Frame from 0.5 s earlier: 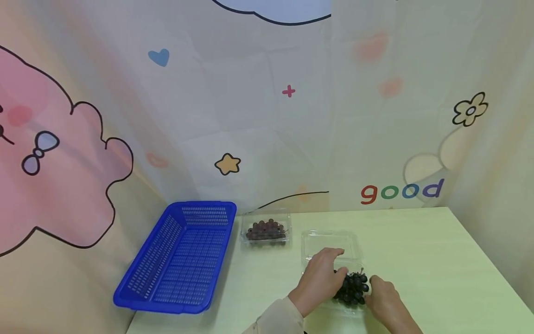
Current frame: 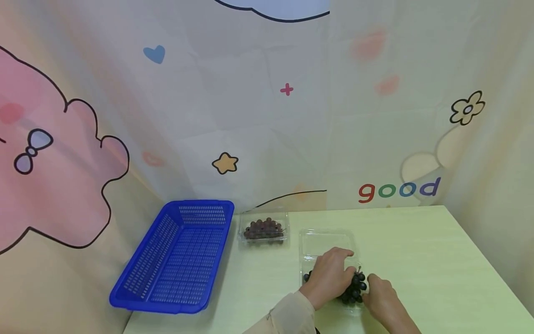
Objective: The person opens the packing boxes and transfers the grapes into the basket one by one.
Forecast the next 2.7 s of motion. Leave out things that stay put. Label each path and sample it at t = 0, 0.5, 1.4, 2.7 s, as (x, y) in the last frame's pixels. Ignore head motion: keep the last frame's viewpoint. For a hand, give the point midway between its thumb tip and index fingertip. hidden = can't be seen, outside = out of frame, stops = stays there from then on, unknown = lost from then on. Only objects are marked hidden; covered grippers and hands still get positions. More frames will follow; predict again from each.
left hand: (352, 253) (357, 257) (352, 265) (357, 268)

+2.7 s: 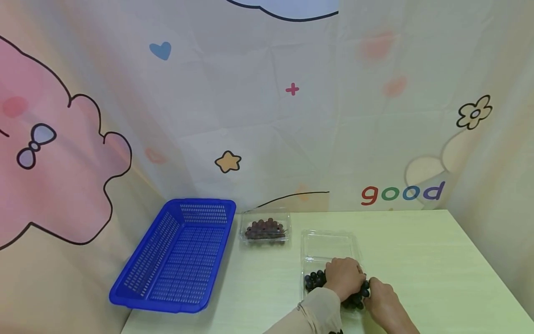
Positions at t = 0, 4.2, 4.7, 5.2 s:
bunch of black grapes: (338, 288) (330, 264) stops
left hand: (358, 271) (335, 232) (334, 229) (332, 227)

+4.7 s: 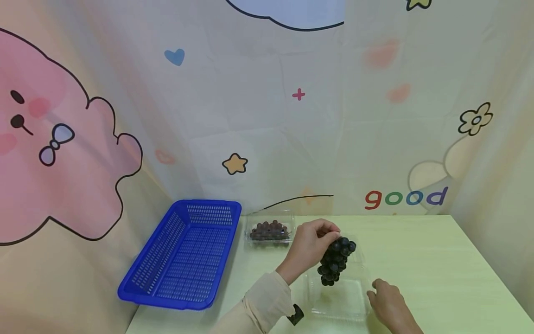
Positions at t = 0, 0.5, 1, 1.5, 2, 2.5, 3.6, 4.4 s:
bunch of black grapes: (335, 260) (334, 258) (329, 257) (324, 251) (301, 246) (280, 243) (235, 238) (196, 238)
left hand: (338, 229) (337, 227) (332, 224) (324, 219) (301, 215) (280, 214) (233, 206) (195, 206)

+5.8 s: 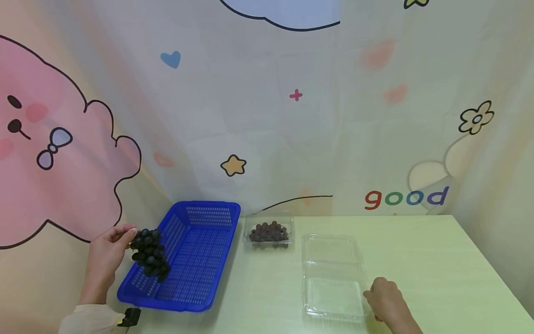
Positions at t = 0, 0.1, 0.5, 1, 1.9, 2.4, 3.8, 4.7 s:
bunch of black grapes: (151, 253) (150, 254) (151, 252) (162, 238) (180, 221) (185, 219) (190, 227) (185, 243)
left hand: (149, 224) (148, 225) (150, 223) (162, 210) (176, 199) (181, 198) (184, 213) (179, 233)

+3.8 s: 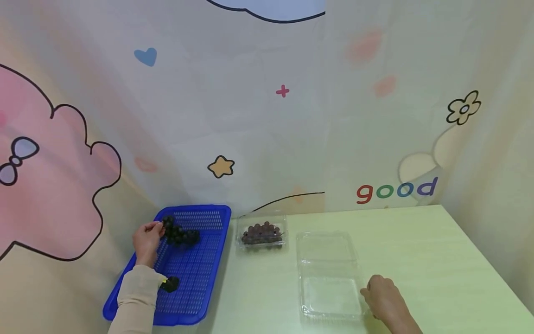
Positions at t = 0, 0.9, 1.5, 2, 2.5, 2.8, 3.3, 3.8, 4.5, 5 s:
bunch of black grapes: (179, 234) (174, 250) (172, 255) (170, 259) (170, 261) stops
left hand: (171, 220) (167, 240) (165, 258) (161, 268) unknown

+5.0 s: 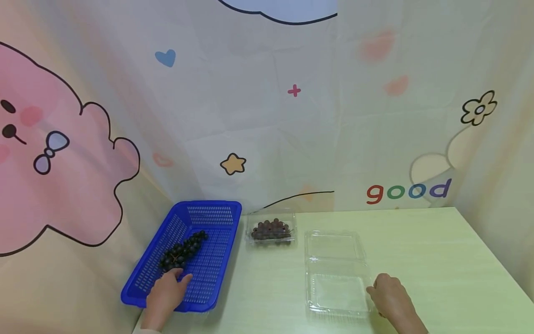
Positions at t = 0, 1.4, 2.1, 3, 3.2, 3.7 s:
open clear plastic clamshell box: (336, 271) (336, 271) (336, 271) (336, 271) (336, 271) (347, 271)
left hand: (196, 267) (223, 281) stops
right hand: (366, 286) (366, 286) (366, 287) (367, 283) (370, 282) (381, 282)

